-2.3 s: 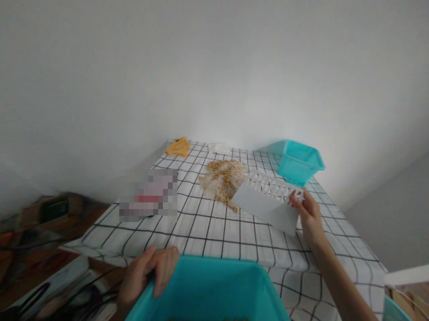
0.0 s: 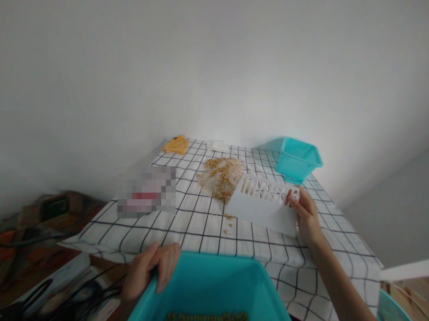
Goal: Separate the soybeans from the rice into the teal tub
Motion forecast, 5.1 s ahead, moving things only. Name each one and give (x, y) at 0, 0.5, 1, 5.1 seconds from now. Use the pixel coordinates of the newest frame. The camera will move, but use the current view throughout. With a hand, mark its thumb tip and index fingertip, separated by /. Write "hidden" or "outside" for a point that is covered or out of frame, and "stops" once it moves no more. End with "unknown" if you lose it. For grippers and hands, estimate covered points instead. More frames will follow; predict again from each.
white slotted plastic scraper: (264, 203) (264, 204) (262, 207) (272, 185)
teal plastic tub: (210, 292) (210, 292) (211, 292) (212, 280)
right hand: (288, 195)/(290, 204) (288, 196)/(289, 205) (288, 198)/(288, 208) (291, 191)/(290, 185)

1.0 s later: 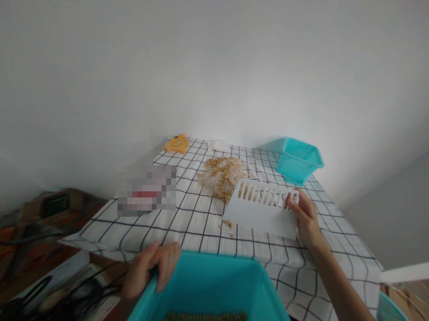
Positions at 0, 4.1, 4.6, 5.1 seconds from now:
white slotted plastic scraper: (262, 208) (273, 185) (270, 185) (266, 183)
teal plastic tub: (210, 292) (211, 280) stops
right hand: (288, 199)/(289, 209) (291, 191)/(290, 186) (283, 190)/(282, 188) (280, 193)/(281, 192)

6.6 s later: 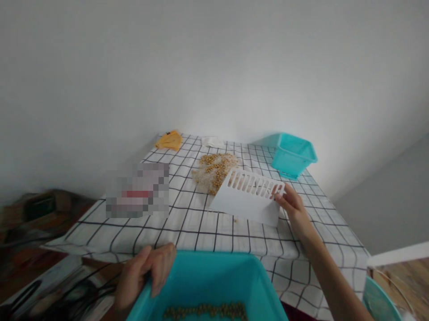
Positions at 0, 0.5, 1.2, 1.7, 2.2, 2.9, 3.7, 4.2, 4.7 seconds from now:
white slotted plastic scraper: (248, 196) (247, 200) (256, 194) (257, 210) (244, 206) (260, 186) (255, 190) (253, 193) (250, 192)
right hand: (274, 194)/(270, 192) (273, 195)/(269, 197) (281, 193)/(277, 187) (278, 194)/(277, 200) (265, 201)/(265, 198) (280, 190)/(278, 183) (275, 193)/(274, 189) (274, 194)/(274, 192) (270, 194)/(270, 190)

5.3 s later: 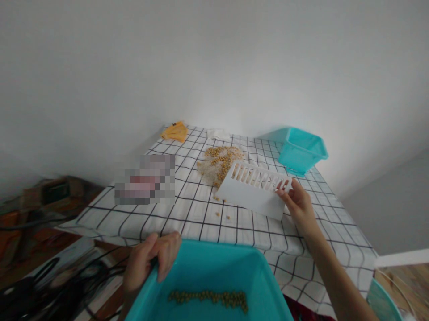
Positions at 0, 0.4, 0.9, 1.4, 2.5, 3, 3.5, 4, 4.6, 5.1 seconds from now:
white slotted plastic scraper: (255, 189) (254, 191) (250, 195) (252, 201) (264, 182) (262, 182) (260, 186) (258, 188) (254, 203) (252, 197)
teal plastic tub: (211, 284) (211, 284) (211, 284) (211, 285) (210, 270) (208, 264) (207, 276) (207, 277) (210, 279) (210, 280)
right hand: (277, 190)/(277, 186) (276, 191)/(275, 186) (273, 193)/(271, 191) (277, 194)/(272, 187) (280, 187)/(281, 179) (280, 189)/(280, 178) (278, 191)/(279, 181) (280, 191)/(280, 182) (277, 197)/(273, 189) (275, 195)/(271, 188)

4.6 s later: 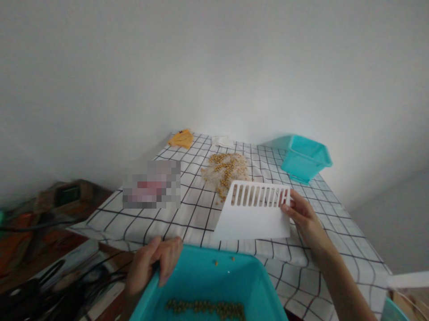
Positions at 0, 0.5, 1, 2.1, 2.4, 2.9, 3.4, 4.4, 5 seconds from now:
white slotted plastic scraper: (256, 210) (254, 204) (261, 189) (257, 194) (256, 199) (259, 197) (262, 193) (258, 202) (259, 195)
right hand: (279, 204)/(275, 196) (278, 203)/(274, 195) (284, 193)/(283, 186) (279, 198)/(280, 194) (279, 200)/(278, 192) (281, 198)/(281, 193) (285, 196)/(283, 188) (279, 200)/(276, 195) (281, 197)/(280, 194)

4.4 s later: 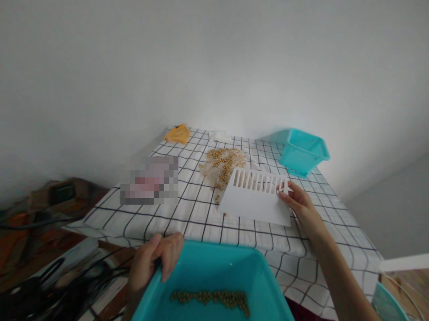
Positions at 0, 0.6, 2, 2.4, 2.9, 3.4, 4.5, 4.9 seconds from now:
white slotted plastic scraper: (257, 196) (257, 190) (259, 186) (256, 189) (254, 190) (252, 193) (249, 201) (254, 189)
right hand: (278, 194)/(275, 189) (280, 191)/(278, 187) (279, 191)/(278, 184) (277, 193)/(276, 188) (276, 194)/(275, 190) (275, 197)/(272, 189) (271, 201)/(269, 196) (276, 193)/(274, 187)

